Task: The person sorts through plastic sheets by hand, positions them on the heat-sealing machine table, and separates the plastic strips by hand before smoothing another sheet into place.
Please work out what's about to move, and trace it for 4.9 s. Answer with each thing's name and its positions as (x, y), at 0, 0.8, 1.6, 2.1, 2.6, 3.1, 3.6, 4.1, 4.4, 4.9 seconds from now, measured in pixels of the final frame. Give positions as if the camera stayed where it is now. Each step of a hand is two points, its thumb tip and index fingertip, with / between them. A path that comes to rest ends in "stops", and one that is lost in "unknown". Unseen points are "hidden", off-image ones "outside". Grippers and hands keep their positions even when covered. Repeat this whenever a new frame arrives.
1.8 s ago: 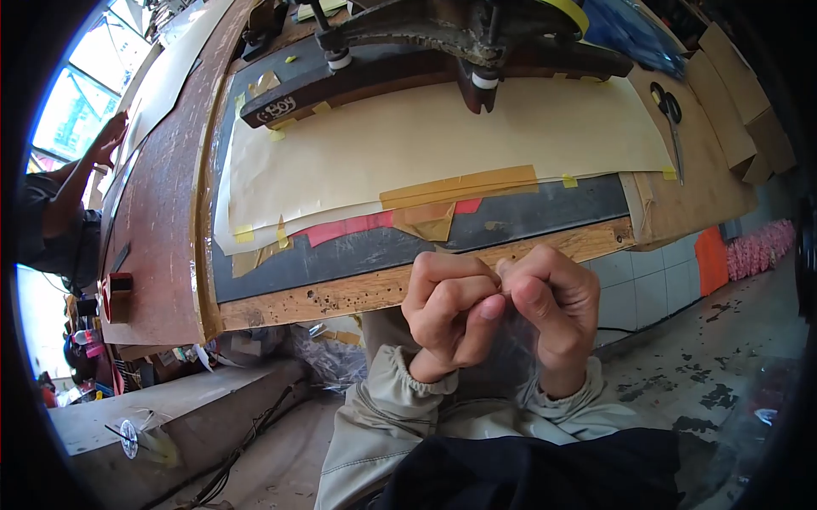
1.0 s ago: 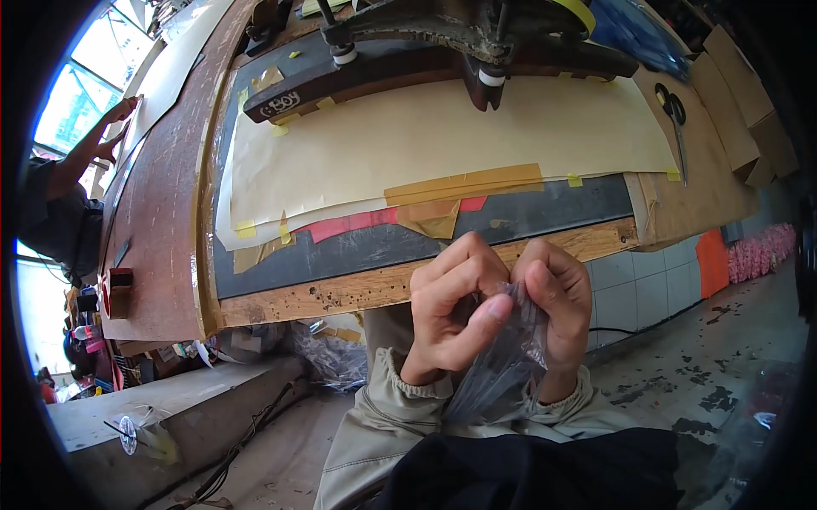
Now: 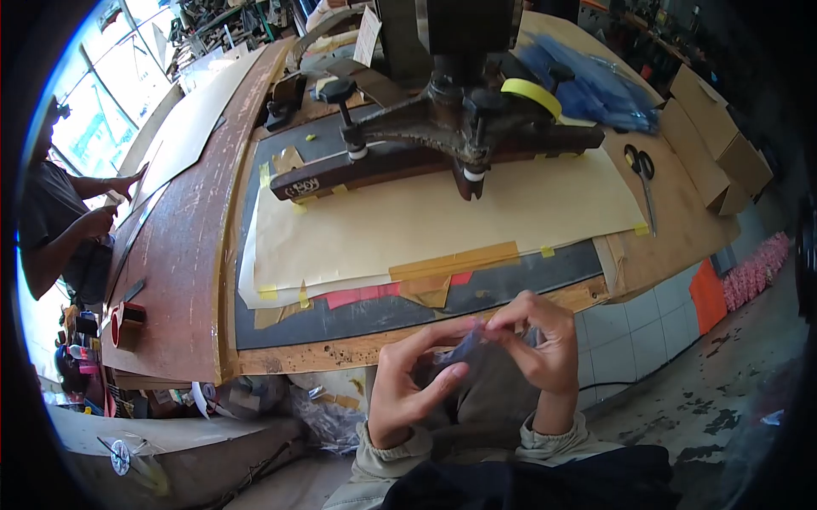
clear plastic sheet: (480, 370) (470, 392) (475, 380) (483, 384) (483, 404) (490, 381) (493, 372) (469, 316) (466, 270) (472, 253)
left hand: (466, 365)/(470, 326) (474, 387)/(451, 371) (484, 381)/(459, 367) (477, 391)/(473, 373) (472, 425)/(468, 401) (445, 414)/(438, 395) (428, 408)/(423, 388) (365, 354)/(349, 330) (375, 246)/(373, 224) (379, 237)/(388, 203)
right hand: (488, 332)/(493, 328) (477, 373)/(484, 364) (483, 361)/(490, 356) (483, 389)/(497, 364) (496, 399)/(503, 386) (527, 356)/(532, 349) (564, 324)/(563, 322) (562, 265)/(561, 264) (523, 199)/(533, 205) (524, 196)/(547, 194)

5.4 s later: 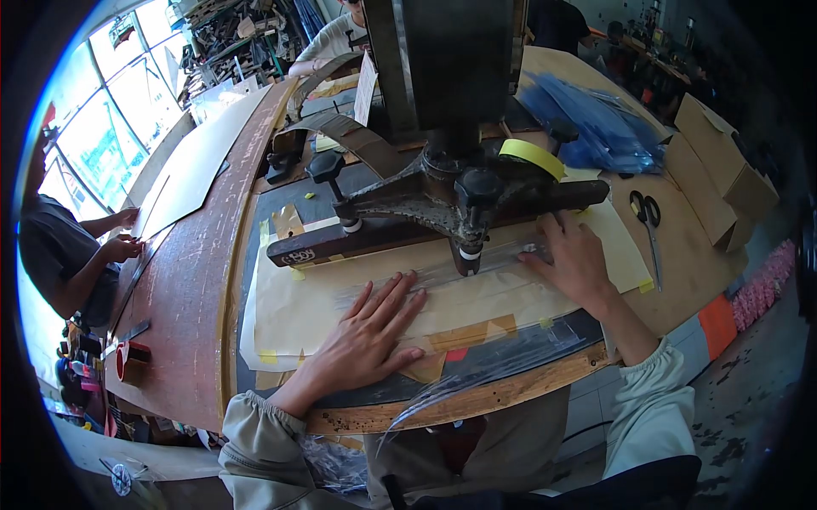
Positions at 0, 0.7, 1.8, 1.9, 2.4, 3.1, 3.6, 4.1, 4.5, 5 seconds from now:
clear plastic sheet: (466, 312) (458, 310) (445, 304) (443, 298) (444, 289) (443, 294) (445, 295) (456, 290) (446, 289) (459, 298)
left hand: (420, 348)/(421, 294) (412, 336)/(416, 281) (394, 312)/(381, 266) (394, 310)/(383, 263) (399, 306)/(385, 260) (395, 310)/(384, 271) (389, 313)/(381, 277) (395, 313)/(391, 272) (392, 315)/(386, 275) (380, 375)/(369, 324)
right hand: (525, 254)/(545, 241) (501, 302)/(510, 258) (508, 277)/(513, 249) (507, 284)/(515, 249) (513, 267)/(521, 237) (516, 279)/(525, 244) (519, 277)/(526, 247) (529, 272)/(536, 244) (529, 270)/(533, 244) (523, 317)/(533, 268)

